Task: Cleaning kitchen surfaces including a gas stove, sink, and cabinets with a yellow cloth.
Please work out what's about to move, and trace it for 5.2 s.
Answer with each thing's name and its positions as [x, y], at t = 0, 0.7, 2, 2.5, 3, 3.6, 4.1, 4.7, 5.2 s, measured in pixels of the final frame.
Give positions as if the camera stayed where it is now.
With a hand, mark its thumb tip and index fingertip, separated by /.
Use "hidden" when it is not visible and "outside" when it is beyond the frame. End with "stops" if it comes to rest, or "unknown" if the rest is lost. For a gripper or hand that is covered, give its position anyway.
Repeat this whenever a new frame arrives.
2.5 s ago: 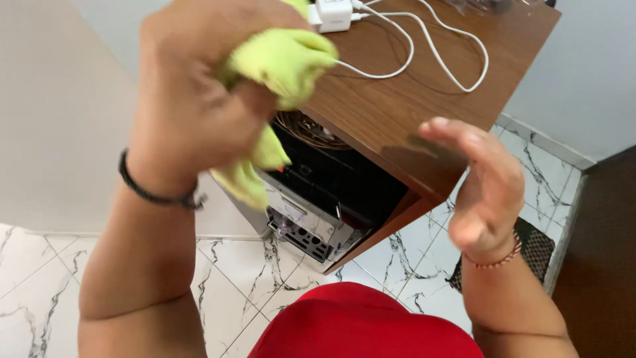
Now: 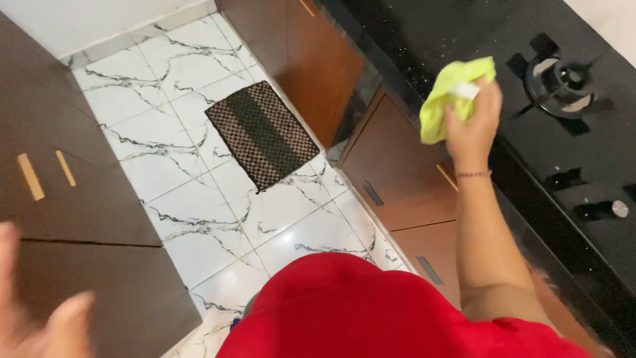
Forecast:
yellow cleaning cloth: [452, 94] [419, 56] outside outside outside outside outside outside outside
left hand: [104, 276]/[52, 228] [270, 164]/[261, 151] [259, 42]/[254, 29] outside outside outside outside outside outside
right hand: [447, 107]/[474, 77] [385, 50]/[399, 23] outside outside outside outside outside outside outside

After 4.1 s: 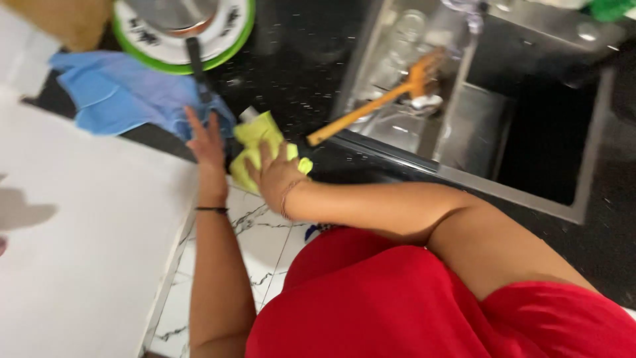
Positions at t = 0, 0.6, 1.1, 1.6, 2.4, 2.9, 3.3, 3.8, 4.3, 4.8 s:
yellow cleaning cloth: [264, 151] [521, 261] [614, 211] outside outside outside outside outside outside outside
left hand: [187, 144]/[187, 108] [282, 177]/[252, 143] [442, 210]/[423, 170] [441, 209]/[426, 173] [434, 204]/[422, 172] [435, 204]/[424, 174] [438, 205]/[424, 176] [450, 225]/[440, 186] [494, 243]/[490, 205] [497, 259]/[489, 225]
right hand: [279, 189]/[254, 150] [543, 279]/[514, 250] [592, 183]/[620, 152] [620, 70]/[635, 39] outside [624, 75]/outside outside [559, 263]/[610, 246] outside outside

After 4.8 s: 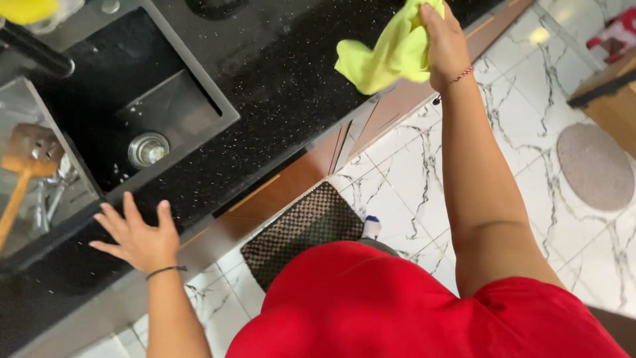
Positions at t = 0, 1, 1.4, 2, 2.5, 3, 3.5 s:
yellow cleaning cloth: [394, 52] [512, 41] [454, 33] [379, 54] [363, 105] [442, 16] outside
left hand: [164, 203]/[125, 194] [497, 98]/[471, 44] [321, 55]/[332, 25] [306, 79]/[296, 71] [357, 86]/[352, 79] [333, 63]/[319, 19] [266, 187]/[234, 168]
right hand: [428, 7]/outside outside outside outside [395, 109]/[399, 56] outside [346, 30]/outside

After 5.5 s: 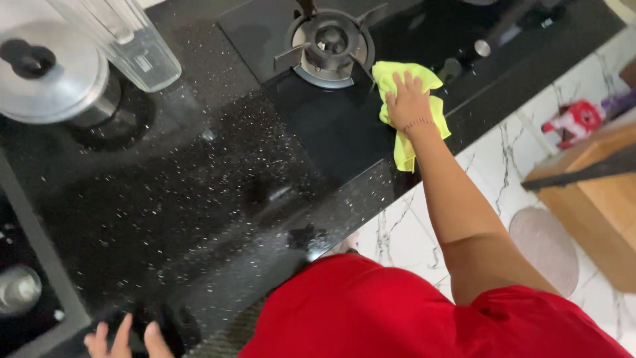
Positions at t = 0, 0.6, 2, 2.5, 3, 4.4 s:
yellow cleaning cloth: [409, 104] [385, 89] [325, 256] [486, 152] [486, 105] [396, 96]
left hand: [152, 326]/[131, 325] [178, 341]/[151, 339] [218, 328]/[197, 323] [198, 337]/[181, 334] [263, 263]/[234, 262] [262, 264]/[231, 262]
right hand: [387, 93]/[395, 71] [362, 83]/[368, 64] [313, 281]/[298, 255] [474, 148]/[479, 137] [458, 102]/[459, 85] [379, 112]/[362, 102]

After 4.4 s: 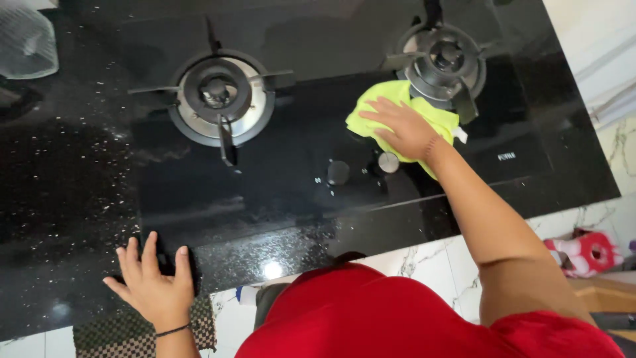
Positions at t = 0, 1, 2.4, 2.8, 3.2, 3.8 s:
yellow cleaning cloth: [400, 123] [360, 106] [538, 208] [518, 165] [537, 148] [562, 144]
left hand: [185, 250]/[152, 235] [187, 270]/[159, 255] [175, 267]/[148, 256] [156, 282]/[128, 272] [161, 272]/[135, 260] [154, 280]/[134, 272]
right hand: [376, 134]/[361, 115] [336, 114]/[323, 95] [515, 178]/[530, 158] [499, 140]/[518, 127] [508, 125]/[527, 110] [530, 122]/[547, 101]

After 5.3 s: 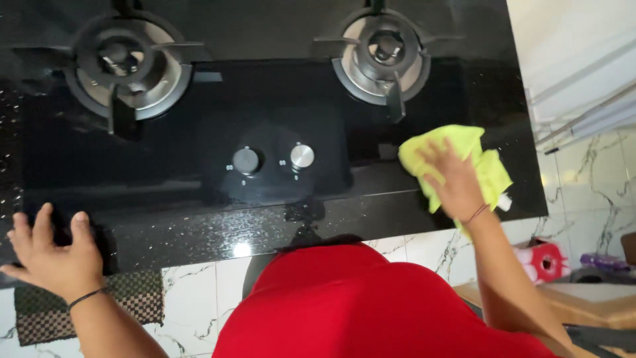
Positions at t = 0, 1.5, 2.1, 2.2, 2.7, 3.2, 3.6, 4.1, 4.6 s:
yellow cleaning cloth: [455, 169] [311, 115] [413, 201] [357, 211] [301, 241] [413, 200] [483, 199] [485, 91] [471, 70]
left hand: [85, 218]/[50, 209] [49, 250]/[8, 240] [26, 287]/outside [27, 291]/outside [67, 282]/[21, 265] [103, 275]/[61, 255] [97, 269]/[60, 252] [87, 245]/[53, 239] [96, 231]/[58, 222]
right hand: [425, 172]/[420, 147] [276, 128]/[265, 97] [373, 195]/[392, 165] [311, 218]/[328, 183] [267, 257]/[255, 231] [363, 203]/[385, 166] [443, 173]/[444, 149] [456, 77]/[453, 56] [441, 55]/[441, 37]

